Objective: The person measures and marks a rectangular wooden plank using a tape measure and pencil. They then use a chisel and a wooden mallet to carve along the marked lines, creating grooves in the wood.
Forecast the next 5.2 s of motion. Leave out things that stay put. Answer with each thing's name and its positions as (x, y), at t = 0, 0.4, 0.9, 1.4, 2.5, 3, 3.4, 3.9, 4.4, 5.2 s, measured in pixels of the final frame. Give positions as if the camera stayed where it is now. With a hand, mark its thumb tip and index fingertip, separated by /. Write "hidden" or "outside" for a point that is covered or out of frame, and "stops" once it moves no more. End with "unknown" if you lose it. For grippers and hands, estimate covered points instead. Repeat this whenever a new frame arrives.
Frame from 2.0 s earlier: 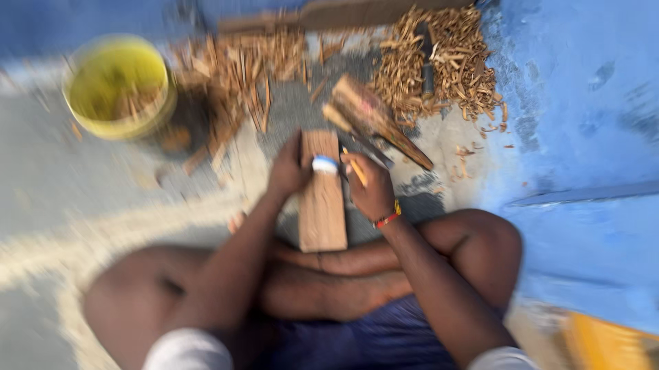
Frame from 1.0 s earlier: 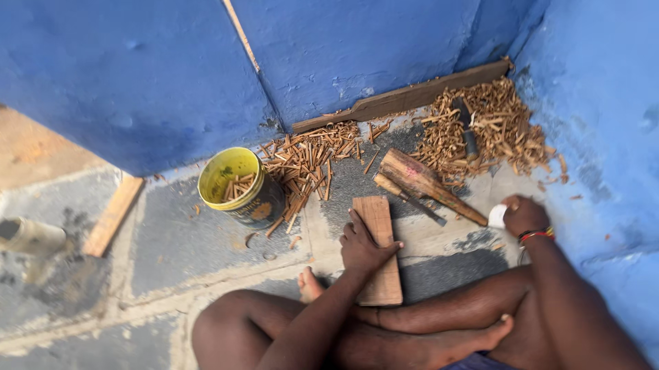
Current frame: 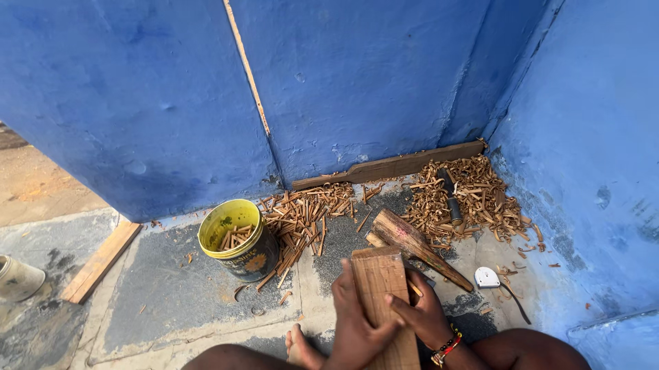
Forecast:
rectangular wooden plank: (386, 311) (385, 339) (386, 369) (385, 367) (323, 330) (325, 345) (328, 357) outside outside outside
orange pencil: (415, 289) hidden hidden hidden (446, 243) (481, 300) (479, 319) (439, 335) (468, 252) (453, 264)
left hand: (395, 315)/(339, 261) (369, 299)/(348, 277) (354, 307)/(358, 309) (351, 307)/(358, 313) (350, 295)/(320, 243) (340, 318)/(322, 315) (343, 341)/(322, 316) outside/(329, 327) (344, 345)/(318, 327) (321, 343)/(313, 338)
right hand: (389, 296)/(394, 270) (384, 303)/(380, 295) (382, 321)/(374, 328) (383, 313)/(379, 328) (439, 253)/(427, 254) (476, 319)/(466, 310) (475, 333)/(466, 323) (437, 344)/(431, 336) (473, 270)/(475, 265) (417, 281)/(414, 270)

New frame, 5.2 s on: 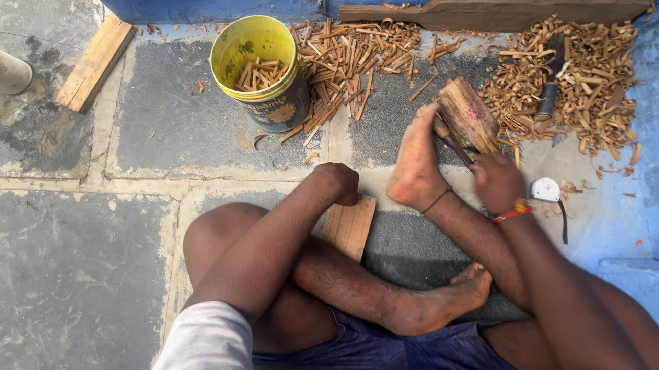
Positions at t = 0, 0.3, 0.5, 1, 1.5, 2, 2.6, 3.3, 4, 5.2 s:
rectangular wooden plank: (346, 232) (351, 239) (356, 242) (356, 253) (344, 247) (363, 248) (334, 228) (313, 225) stops
wooden-handled chisel: (453, 144) (449, 134) (455, 137) (457, 139) (476, 126) (484, 116) (436, 131) (330, 162) (332, 175) (350, 190)
wooden mallet: (475, 123) (475, 123) (475, 123) (475, 123) (475, 123) (475, 123) (475, 123) (474, 127) (483, 101) (532, 194)
left hand: (354, 203)/(344, 195) (360, 222)/(350, 185) (361, 221)/(354, 183) (360, 242)/(351, 199) (367, 231)/(343, 212) (390, 231)/(370, 197) (364, 206)/(349, 166) (348, 155)/(345, 159) (369, 185)/(344, 185) (379, 199)/(362, 198)
right hand: (479, 168)/(480, 155) (463, 162)/(457, 145) (475, 156)/(465, 147) (467, 163)/(473, 153) (492, 156)/(498, 154) (500, 151)/(504, 152) (460, 165)/(461, 154) (495, 150)/(514, 143) (483, 140)/(507, 132) (526, 224)/(514, 190)

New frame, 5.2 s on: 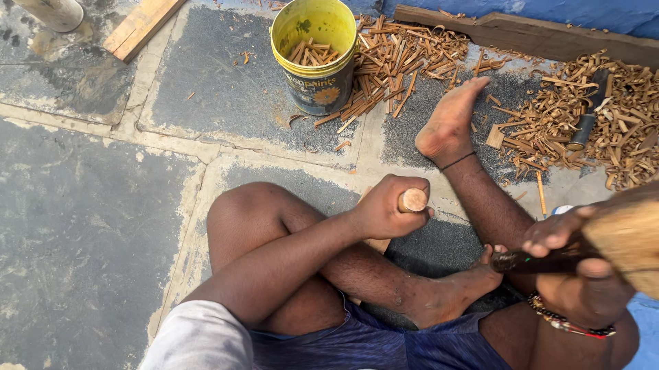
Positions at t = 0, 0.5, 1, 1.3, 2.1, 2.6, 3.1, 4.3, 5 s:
wooden-handled chisel: (412, 201) (404, 200) (404, 198) (405, 200) (399, 206) (399, 192) (413, 190) (410, 175) (415, 181)
wooden mallet: (613, 242) (475, 188) (481, 211) (480, 206) (471, 195) (476, 205) (577, 223) (417, 221) (420, 230)
left hand: (431, 214)/(412, 209) (422, 209)/(416, 201) (429, 208)/(406, 207) (430, 210)/(408, 208) (420, 214)/(413, 208) (421, 202)/(400, 200) (433, 199)/(416, 195) (433, 185)/(423, 186) (434, 196)/(431, 194)
right hand: (595, 269)/(581, 231) (480, 216)/(513, 181) (455, 250)/(468, 235) (454, 244)/(468, 228) (457, 225)/(489, 196) (444, 241)/(450, 237) (521, 233)/(531, 223) (402, 263)/(403, 259) (406, 259)/(405, 260)

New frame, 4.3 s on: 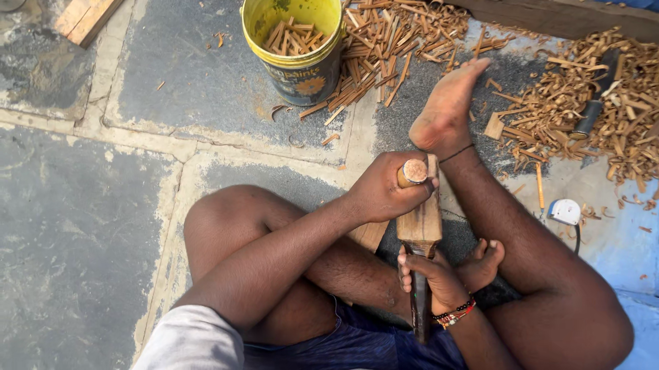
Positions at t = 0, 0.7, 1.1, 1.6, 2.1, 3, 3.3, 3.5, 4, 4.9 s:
rectangular wooden plank: (368, 236) (368, 236) (368, 236) (388, 235) (386, 233) (376, 233) stops
wooden-handled chisel: (411, 175) (416, 179) (397, 188) (343, 190) (346, 179) (451, 160) (463, 180) (453, 170) (458, 175) (462, 175)
wooden mallet: (419, 228) (421, 232) (443, 232) (638, 294) (594, 250) (478, 196) (500, 193) (591, 163) (628, 249) outside
left hand: (436, 186)/(424, 187) (436, 196)/(433, 193) (407, 199)/(399, 184) (405, 230)/(376, 196) (394, 220)/(398, 176) (464, 178)/(462, 161) (475, 198)/(473, 181) (468, 187)/(459, 176) (472, 194)/(461, 184) (469, 196)/(464, 190)
right hand: (402, 258)/(403, 253) (405, 254)/(404, 255) (420, 263)/(422, 265) (541, 321)/(540, 310) (524, 268)/(519, 267) (447, 232)/(445, 230) (464, 233)/(466, 221) (524, 250)/(528, 218) (514, 253)/(519, 244) (535, 208)/(560, 191)

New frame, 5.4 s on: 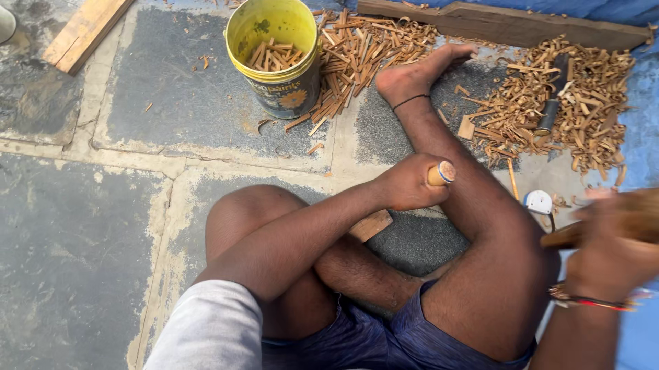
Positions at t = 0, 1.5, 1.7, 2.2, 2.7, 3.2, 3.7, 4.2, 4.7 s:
wooden-handled chisel: (440, 175) (420, 192) (419, 191) (429, 194) (438, 202) (411, 207) (393, 202) (393, 206) (391, 201)
wooden mallet: (623, 221) (549, 222) (543, 210) (545, 201) (547, 191) (474, 182) (439, 197) (448, 196) (523, 206)
left hand: (443, 192)/(440, 188) (443, 203)/(428, 199) (444, 199)/(429, 198) (443, 209)/(430, 204) (450, 216)/(448, 210) (433, 218)/(417, 210) (411, 216)/(395, 211) (412, 219)/(395, 212) (410, 213)/(395, 210)
right hand: (519, 206)/(558, 191) (482, 260)/(491, 242) (484, 258)/(491, 239) (503, 227)/(519, 211) (506, 227)/(530, 211) (468, 239)/(497, 220) (420, 247)/(419, 242) (424, 248)/(426, 242) (451, 261)/(460, 238)

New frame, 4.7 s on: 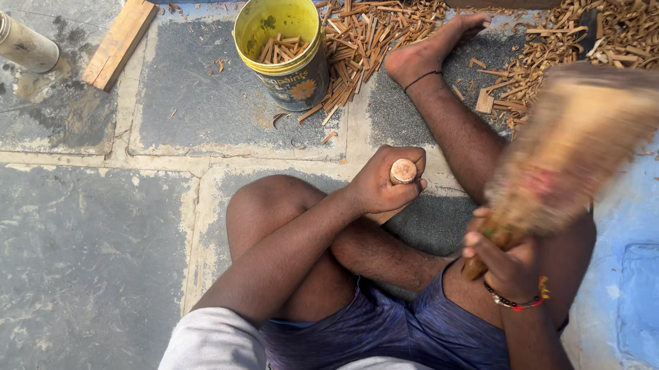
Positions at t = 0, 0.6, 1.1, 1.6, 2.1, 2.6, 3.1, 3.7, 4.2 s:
wooden-handled chisel: (403, 173) (400, 179) (405, 186) (382, 164) (392, 177) (397, 181) (393, 185) (397, 180) (388, 173)
wooden mallet: (551, 170) (619, 154) (568, 175) (461, 158) (586, 146) (617, 204) (456, 151) (640, 201) (481, 122)
left hand: (424, 184)/(407, 182) (418, 192)/(399, 187) (429, 194)/(409, 191) (410, 169)/(396, 172) (418, 185)/(399, 185) (421, 191)/(401, 189) (420, 190)/(405, 192) (421, 190)/(401, 188) (413, 173)/(403, 174)
right hand: (474, 235)/(482, 210) (491, 191)/(507, 168) (455, 149)/(474, 133) (478, 204)/(499, 189) (504, 192)/(525, 193) (584, 183)/(605, 175) (501, 190)/(514, 173) (621, 173)/(636, 161) (497, 179)/(523, 166)

